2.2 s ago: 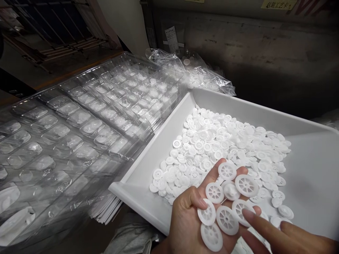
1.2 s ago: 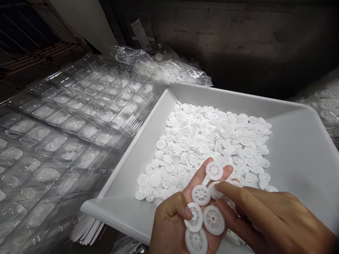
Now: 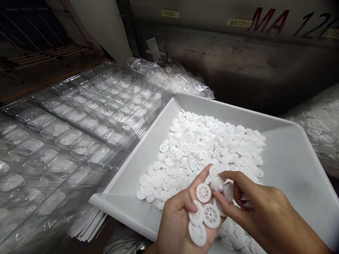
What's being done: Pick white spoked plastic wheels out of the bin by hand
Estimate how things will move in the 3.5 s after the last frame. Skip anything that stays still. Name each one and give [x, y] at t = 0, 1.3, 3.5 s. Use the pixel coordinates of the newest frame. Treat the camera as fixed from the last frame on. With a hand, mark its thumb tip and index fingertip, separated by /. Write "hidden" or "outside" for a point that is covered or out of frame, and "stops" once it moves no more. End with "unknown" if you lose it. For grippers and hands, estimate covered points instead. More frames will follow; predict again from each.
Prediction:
handful of white spoked plastic wheels: [208, 203] [204, 198] [202, 197]
thin white hand tool: hidden [249, 192] [280, 185]
left hand: [203, 205]/[207, 169] [193, 201]/[203, 163] [195, 195]/[200, 166]
right hand: [220, 197]/[221, 182] [225, 201]/[218, 175] [244, 173]/[243, 180]

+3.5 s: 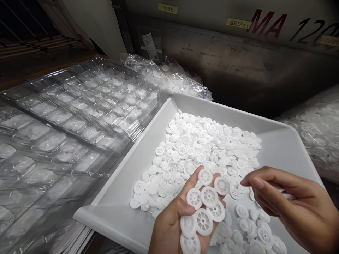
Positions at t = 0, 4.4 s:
handful of white spoked plastic wheels: [203, 207] [193, 213]
left hand: [196, 207]/[199, 171] [188, 238]/[172, 172]
right hand: [248, 182]/[246, 188] [213, 190]/[209, 172]

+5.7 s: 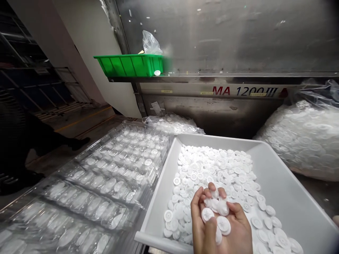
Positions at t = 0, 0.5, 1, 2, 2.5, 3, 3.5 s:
handful of white spoked plastic wheels: [216, 213] [215, 212] [215, 216] [197, 221] [197, 218] [197, 218] [200, 228]
small bunch of white plastic wheels: hidden hidden hidden [223, 211] [220, 211] [220, 211] [231, 216]
left hand: [213, 211]/[202, 190] [216, 214]/[204, 191] [202, 206]/[202, 190] [194, 203]/[192, 189] [201, 204]/[191, 186] [195, 204]/[192, 186] [191, 209]/[193, 193]
right hand: [228, 202]/[224, 202] [219, 209]/[222, 201] [223, 220]/[230, 206] [225, 203]/[230, 205] [215, 203]/[225, 211] [218, 201]/[224, 199] [232, 196]/[225, 203]

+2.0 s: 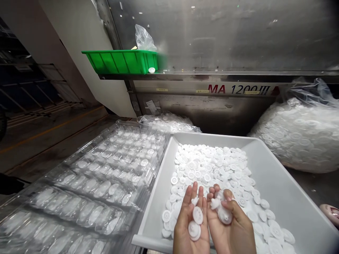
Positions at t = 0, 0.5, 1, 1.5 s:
handful of white spoked plastic wheels: [196, 220] [196, 217] [195, 217] [199, 227]
small bunch of white plastic wheels: [221, 209] [219, 209] [218, 208] [229, 213]
left hand: [192, 202]/[190, 189] [199, 203]/[189, 185] [193, 203]/[190, 185] [189, 209]/[191, 192]
right hand: [223, 201]/[228, 202] [214, 201]/[223, 209] [216, 198]/[222, 197] [230, 193]/[223, 201]

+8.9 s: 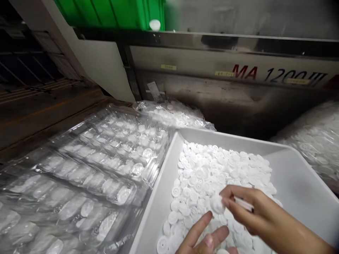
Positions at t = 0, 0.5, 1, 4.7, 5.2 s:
right hand: [221, 204]/[224, 216] [173, 121]/[174, 127] outside unknown

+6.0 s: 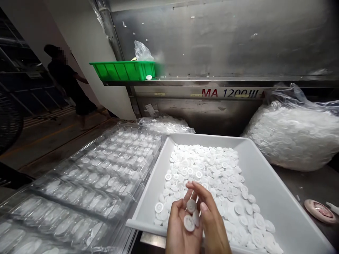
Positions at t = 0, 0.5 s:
small bunch of white plastic wheels: [191, 215] [186, 208]
left hand: [186, 199]/[191, 191] [184, 192]/[187, 180]
right hand: [202, 204]/[192, 187] [197, 205]/[195, 207]

